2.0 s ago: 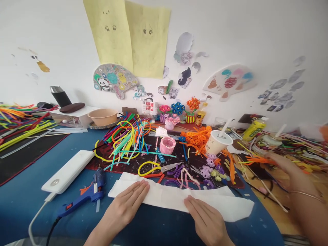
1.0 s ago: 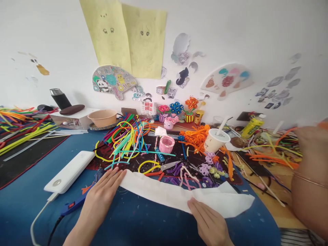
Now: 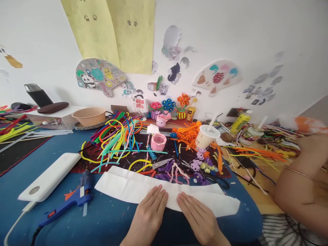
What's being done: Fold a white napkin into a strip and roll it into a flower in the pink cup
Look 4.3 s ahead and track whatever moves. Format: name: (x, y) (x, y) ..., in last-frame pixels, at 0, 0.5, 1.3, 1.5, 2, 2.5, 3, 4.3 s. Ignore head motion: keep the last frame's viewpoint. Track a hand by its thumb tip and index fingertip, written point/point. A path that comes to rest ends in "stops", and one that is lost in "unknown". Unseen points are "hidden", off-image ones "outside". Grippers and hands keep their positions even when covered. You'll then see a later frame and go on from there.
left hand: (162, 204)/(170, 195) (155, 201)/(166, 192) (152, 201)/(160, 190) (153, 203)/(163, 192) (153, 207)/(162, 196) (153, 204)/(163, 193) (151, 203)/(161, 193) (141, 200)/(156, 190)
right hand: (192, 215)/(177, 201) (203, 210)/(190, 198) (193, 208)/(178, 194) (205, 211)/(187, 195) (171, 208)/(162, 197) (188, 217)/(176, 201) (198, 217)/(187, 203) (227, 219)/(217, 204)

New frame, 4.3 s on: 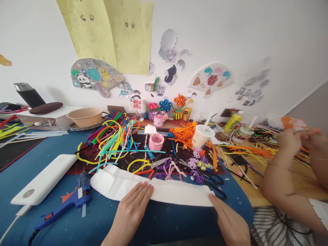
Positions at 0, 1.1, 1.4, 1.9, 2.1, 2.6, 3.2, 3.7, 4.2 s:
white napkin: (162, 191) (163, 192) (166, 193) (167, 189) (169, 170) (163, 171) stops
left hand: (141, 198)/(155, 188) (138, 202)/(148, 189) (117, 200)/(129, 183) (98, 192)/(111, 174) (94, 176)/(107, 159) (130, 177)/(136, 161) (136, 172)/(135, 159) (116, 168)/(109, 163) (113, 166)/(106, 164)
right hand: (222, 212)/(213, 198) (246, 218)/(233, 200) (253, 218)/(244, 202) (257, 213)/(247, 192) (250, 189)/(239, 170) (215, 184)/(210, 168) (203, 175)/(206, 162) (215, 173)/(217, 172) (213, 171)/(214, 171)

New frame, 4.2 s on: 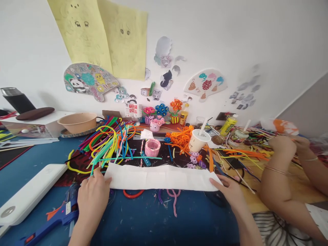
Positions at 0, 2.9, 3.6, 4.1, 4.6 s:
white napkin: (159, 178) (162, 200) stops
blue hot glue gun: (61, 213) (51, 219) stops
left hand: (107, 176)/(100, 174) (31, 242)/(44, 215) (106, 194)/(110, 181) (115, 190)/(117, 184) (114, 185)/(116, 186)
right hand: (211, 178)/(213, 177) (217, 192)/(220, 183) (216, 192)/(216, 190) (212, 192)/(208, 182) (210, 193)/(206, 187)

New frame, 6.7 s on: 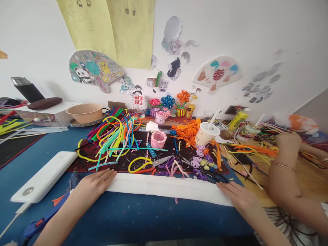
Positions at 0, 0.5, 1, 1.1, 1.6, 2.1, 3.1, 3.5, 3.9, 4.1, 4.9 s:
left hand: (101, 181)/(116, 175) (92, 190)/(115, 178) (93, 192)/(116, 177) (93, 192)/(116, 178) (93, 198)/(119, 176) (106, 194)/(124, 176) (106, 199)/(133, 177) (129, 194)/(131, 176) (138, 184)/(138, 173) (151, 178)/(153, 172) (157, 185)/(160, 183)
right hand: (230, 193)/(217, 187) (238, 204)/(220, 188) (237, 213)/(221, 189) (236, 213)/(220, 189) (230, 213)/(218, 187) (233, 216)/(209, 185) (226, 215)/(207, 186) (205, 200)/(203, 186) (200, 196)/(200, 182) (191, 185)/(191, 178) (190, 185)/(184, 185)

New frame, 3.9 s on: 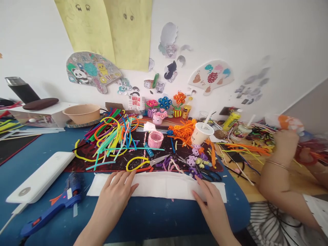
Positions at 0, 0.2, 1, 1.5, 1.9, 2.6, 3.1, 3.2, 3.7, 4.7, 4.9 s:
white napkin: (159, 185) (160, 185) (161, 190) (162, 192) (163, 193) (166, 195) (163, 192) (163, 192) (160, 191) (160, 193) (161, 194)
left hand: (136, 182)/(136, 172) (148, 177)/(150, 171) (154, 183)/(157, 181) (152, 192)/(162, 183) (158, 194)/(167, 185) (160, 194)/(169, 184) (146, 195)/(162, 184) (145, 195)/(160, 184) (133, 181)/(141, 179) (103, 198)/(118, 187) (100, 199)/(113, 187)
right hand: (195, 193)/(195, 179) (186, 182)/(186, 176) (186, 182)/(180, 183) (191, 193)/(179, 185) (185, 197)/(173, 183) (185, 200)/(170, 183) (194, 206)/(176, 184) (196, 205)/(179, 183) (200, 185)/(193, 183) (215, 200)/(207, 191) (214, 201)/(209, 191)

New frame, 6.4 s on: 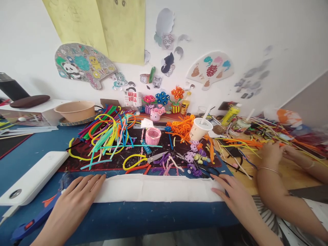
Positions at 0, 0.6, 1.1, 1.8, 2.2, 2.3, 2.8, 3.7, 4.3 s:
white napkin: (159, 189) (159, 190) (159, 191) (159, 191) (160, 190) (161, 189) (158, 191) (156, 182) (151, 182)
left hand: (89, 192)/(105, 179) (90, 195)/(106, 184) (87, 200)/(106, 186) (96, 206)/(113, 183) (138, 188)/(145, 172) (149, 182)/(154, 172) (150, 177)/(152, 183) (128, 170)/(130, 172) (111, 164)/(112, 167)
right hand: (214, 188)/(212, 178) (221, 189)/(215, 187) (232, 201)/(213, 188) (221, 213)/(209, 187) (223, 209)/(201, 181) (220, 204)/(198, 180) (178, 182)/(177, 178) (184, 175)/(182, 174) (183, 178)/(180, 178)

